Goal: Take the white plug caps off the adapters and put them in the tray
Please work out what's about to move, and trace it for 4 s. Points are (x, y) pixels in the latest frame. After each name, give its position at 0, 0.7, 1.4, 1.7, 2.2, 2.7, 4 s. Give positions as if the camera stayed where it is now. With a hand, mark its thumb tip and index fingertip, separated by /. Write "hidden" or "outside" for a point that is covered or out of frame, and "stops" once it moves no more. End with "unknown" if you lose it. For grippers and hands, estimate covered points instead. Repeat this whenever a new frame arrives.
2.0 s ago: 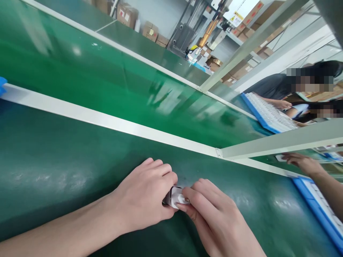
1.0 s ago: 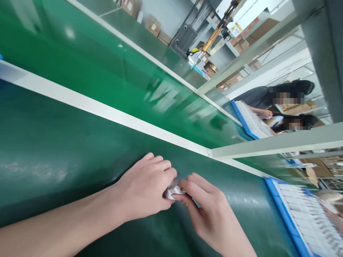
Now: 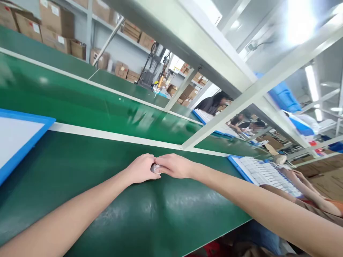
white two-pin plug cap: (158, 168) (158, 166) (173, 151) (169, 149) (172, 159) (161, 168) (159, 166)
right hand: (156, 169)/(160, 171) (156, 167)/(160, 172) (170, 149)/(170, 150) (169, 147)/(168, 148) (173, 158)/(171, 161) (160, 165)/(162, 171) (160, 166)/(159, 166)

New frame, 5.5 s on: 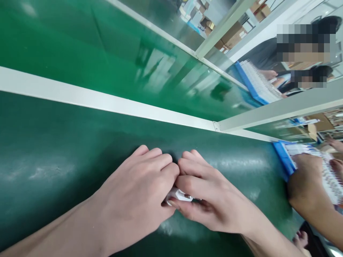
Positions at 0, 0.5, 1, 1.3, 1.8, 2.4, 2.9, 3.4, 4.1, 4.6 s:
white adapter body with circuit board: (168, 198) (174, 197) (170, 197) (171, 195) (172, 197) (186, 190) (185, 196) (184, 199) (178, 196) (178, 198)
white two-pin plug cap: (181, 195) (218, 199) (230, 165) (215, 174) (217, 176) (245, 209) (236, 202) (229, 191) (208, 214) (202, 202)
left hand: (161, 185)/(164, 196) (175, 202)/(165, 196) (170, 207)/(163, 200) (175, 206)/(173, 194) (174, 208)/(184, 199) (191, 208)/(183, 185) (188, 210)/(182, 203) (182, 206)/(176, 201) (191, 211)/(180, 199) (189, 213)/(179, 202)
right hand: (169, 197)/(184, 203) (213, 196)/(220, 204) (235, 157)/(223, 157) (224, 187)/(211, 161) (235, 179)/(214, 177) (279, 215)/(235, 196) (263, 204)/(224, 191) (250, 189)/(224, 190) (210, 220)/(208, 210) (201, 203)/(203, 200)

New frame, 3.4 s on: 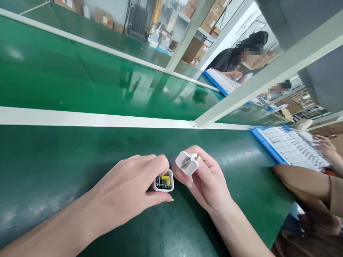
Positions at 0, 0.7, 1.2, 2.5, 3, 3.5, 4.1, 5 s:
white adapter body with circuit board: (163, 182) (159, 182) (159, 183) (162, 182) (162, 187) (161, 189) (159, 195) (158, 193)
white two-pin plug cap: (187, 163) (175, 182) (173, 178) (176, 177) (175, 183) (173, 184) (171, 189) (167, 189)
left hand: (164, 189)/(155, 183) (170, 191)/(161, 183) (170, 193)/(160, 185) (172, 188)/(155, 193) (169, 192)/(155, 196) (164, 191)/(154, 192) (166, 194)/(156, 192) (165, 195)/(158, 193)
right hand: (196, 156)/(186, 164) (177, 187)/(174, 179) (173, 179)/(174, 176) (175, 180)/(174, 177) (176, 188)/(171, 189) (171, 185)/(174, 192) (173, 188)/(178, 200) (173, 193)/(178, 202)

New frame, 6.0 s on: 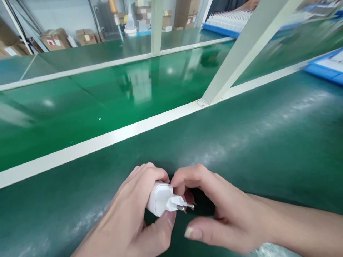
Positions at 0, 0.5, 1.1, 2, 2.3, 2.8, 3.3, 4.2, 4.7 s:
white adapter body with circuit board: (157, 200) (178, 213) (178, 222) (180, 211) (183, 209) (177, 198) (180, 202) (176, 193) (181, 203)
white two-pin plug cap: (173, 202) (198, 232) (205, 233) (211, 225) (215, 218) (199, 179) (199, 183) (191, 174) (192, 173)
left hand: (174, 204)/(174, 194) (206, 230)/(186, 204) (210, 236)/(195, 211) (203, 226)/(189, 202) (203, 220)/(198, 192) (176, 204)/(184, 179) (177, 198)/(191, 185) (170, 195)/(169, 172) (168, 190)/(171, 177)
right hand: (189, 237)/(175, 194) (187, 251)/(173, 207) (217, 254)/(181, 217) (225, 243)/(185, 202) (226, 236)/(190, 198) (200, 185)/(182, 163) (196, 184)/(183, 172) (190, 229)/(174, 178) (179, 204)/(172, 185)

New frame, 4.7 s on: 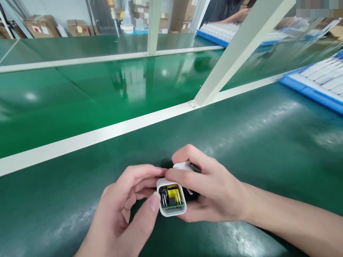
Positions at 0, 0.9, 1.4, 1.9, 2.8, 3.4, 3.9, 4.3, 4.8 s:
left hand: (160, 185)/(162, 172) (165, 191)/(170, 180) (162, 190)/(170, 180) (163, 189)/(171, 180) (161, 192)/(174, 179) (161, 190)/(172, 178) (163, 192)/(171, 181) (164, 191)/(171, 180) (164, 196)/(169, 183)
right hand: (170, 199)/(163, 180) (169, 198)/(171, 186) (169, 200)/(170, 185) (168, 201)/(170, 186) (168, 200)/(172, 185) (168, 199)/(171, 184) (174, 195)/(175, 188) (173, 194)/(174, 187) (173, 195)/(175, 190)

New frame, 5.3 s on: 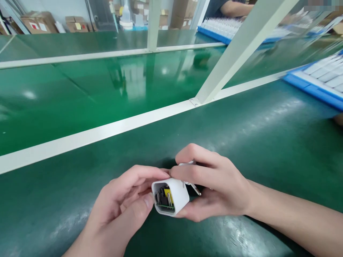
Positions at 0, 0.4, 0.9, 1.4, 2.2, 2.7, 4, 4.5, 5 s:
white adapter body with circuit board: (170, 196) (167, 194) (167, 186) (169, 182) (168, 181) (165, 181) (167, 189) (165, 194) (165, 195)
white two-pin plug cap: (189, 176) (186, 173) (187, 174) (188, 171) (189, 171) (186, 171) (182, 185) (181, 189) (179, 189)
left hand: (157, 186)/(170, 177) (160, 189)/(169, 179) (163, 195)/(153, 171) (166, 193)/(165, 186) (163, 190)/(159, 194) (170, 192)/(167, 172) (172, 195)/(172, 175) (172, 201)/(175, 180) (176, 201)/(176, 185)
right hand: (169, 207)/(171, 183) (171, 207)/(169, 181) (172, 200)/(168, 173) (172, 199)/(167, 171) (171, 198)/(167, 170) (178, 197)/(163, 168) (187, 198)/(177, 178) (187, 204)/(174, 185) (182, 198)/(178, 188)

